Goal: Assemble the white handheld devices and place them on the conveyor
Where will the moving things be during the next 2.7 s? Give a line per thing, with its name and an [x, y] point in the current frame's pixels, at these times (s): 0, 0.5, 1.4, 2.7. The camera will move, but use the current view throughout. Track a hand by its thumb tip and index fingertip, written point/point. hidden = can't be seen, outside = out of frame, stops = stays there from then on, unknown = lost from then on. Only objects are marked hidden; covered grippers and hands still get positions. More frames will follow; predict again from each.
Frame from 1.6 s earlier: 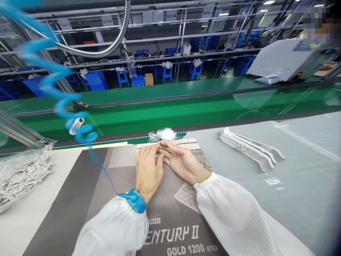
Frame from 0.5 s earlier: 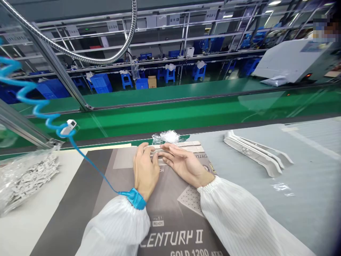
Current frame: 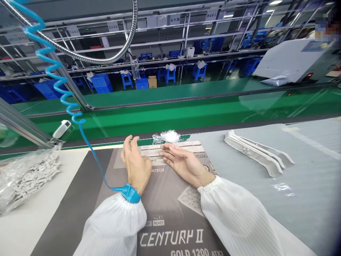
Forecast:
left hand: [142, 157]/[142, 139] [147, 153]/[149, 151] [148, 153]/[151, 152] [146, 152]/[151, 157]

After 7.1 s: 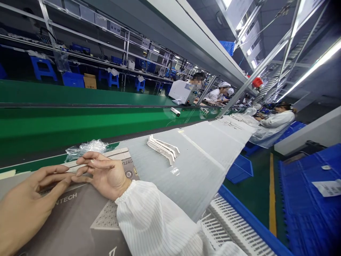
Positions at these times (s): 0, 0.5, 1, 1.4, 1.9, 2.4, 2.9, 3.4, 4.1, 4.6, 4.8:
right hand: [90, 164]/[85, 157] [86, 168]/[87, 156] [75, 176]/[84, 162] [77, 173]/[60, 170] [68, 178]/[65, 173] [67, 180]/[64, 173] stops

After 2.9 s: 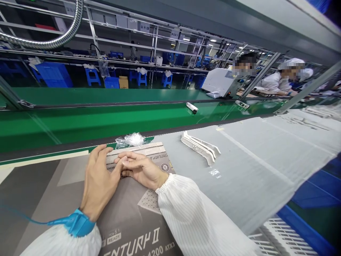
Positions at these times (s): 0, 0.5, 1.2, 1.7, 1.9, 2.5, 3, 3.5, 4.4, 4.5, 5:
white handheld device body: [191, 107] [191, 107] [191, 107] [191, 107] [191, 107] [191, 107] [191, 107] [191, 107] [131, 152] [127, 153] [118, 151]
left hand: [119, 159]/[113, 149] [119, 159]/[113, 149] [120, 158]/[114, 149] [120, 158]/[111, 149] [121, 157]/[108, 144] [121, 157]/[106, 142] [120, 159]/[110, 146] [112, 156]/[108, 148] [123, 159]/[128, 148] [126, 159]/[132, 155] [118, 154]/[126, 150]
right hand: [122, 163]/[119, 158] [122, 163]/[119, 158] [122, 163]/[119, 158] [122, 163]/[120, 158] [123, 163]/[119, 157] [122, 164]/[120, 157] [121, 164]/[120, 158] [154, 122]/[152, 118] [132, 131]/[132, 145] [138, 135]/[138, 146] [131, 153]/[133, 157]

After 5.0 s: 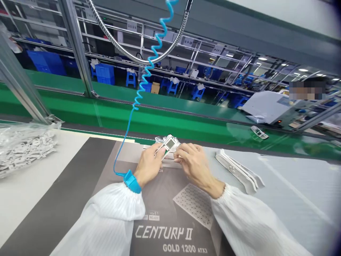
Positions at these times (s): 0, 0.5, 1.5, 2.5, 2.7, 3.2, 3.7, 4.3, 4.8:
white handheld device body: [167, 146] [166, 148] [147, 139] [150, 133] [167, 152] [167, 153] [182, 163] [167, 154] [188, 161]
white plastic device cover: [234, 171] [234, 171] [234, 171] [159, 160] [166, 161] [168, 158] [183, 167] [138, 158] [188, 165]
left hand: [166, 149]/[169, 148] [165, 151]/[169, 151] [146, 140]/[146, 139] [147, 133]/[149, 132] [165, 155]/[166, 148] [167, 158]/[168, 151] [186, 170]/[171, 165] [175, 155]/[173, 147] [178, 169]/[173, 161]
right hand: [175, 152]/[176, 156] [171, 143]/[171, 145] [194, 145]/[195, 146] [164, 163]/[164, 148] [171, 164]/[171, 153] [174, 156]/[175, 145] [188, 145]/[186, 152] [171, 153]/[169, 150] [188, 140]/[185, 149]

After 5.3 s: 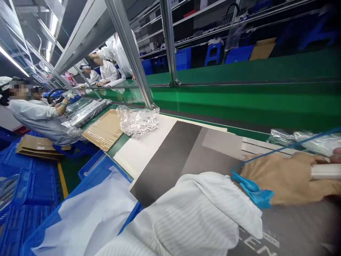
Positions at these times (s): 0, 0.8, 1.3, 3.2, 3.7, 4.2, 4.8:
white handheld device body: [325, 171] outside outside [181, 97] stops
white handheld device body: hidden hidden hidden hidden hidden outside [311, 143]
white plastic device cover: [325, 176] [297, 156] outside [181, 97] stops
left hand: outside/[332, 159] outside outside/[325, 171] unknown
right hand: [264, 135]/[245, 142] outside/[330, 151] outside/[338, 143] unknown

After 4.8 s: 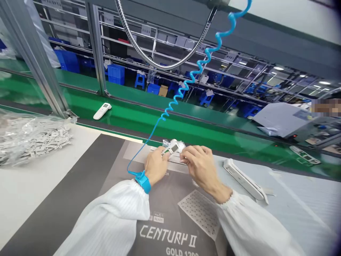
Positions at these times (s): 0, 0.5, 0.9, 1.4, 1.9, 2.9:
white handheld device body: [170, 149] [158, 142] [159, 142] [159, 141] [167, 144] [197, 168]
white plastic device cover: [244, 181] [244, 181] [244, 181] [237, 175] [206, 162] [216, 170]
left hand: [168, 153]/[169, 154] [158, 145]/[158, 146] [159, 145]/[159, 147] [159, 144]/[160, 147] [164, 144]/[166, 146] [193, 178]/[182, 169]
right hand: [185, 154]/[183, 159] [211, 156]/[212, 157] [242, 176]/[243, 176] [235, 177]/[238, 182] [195, 159]/[193, 158] [202, 150]/[197, 160]

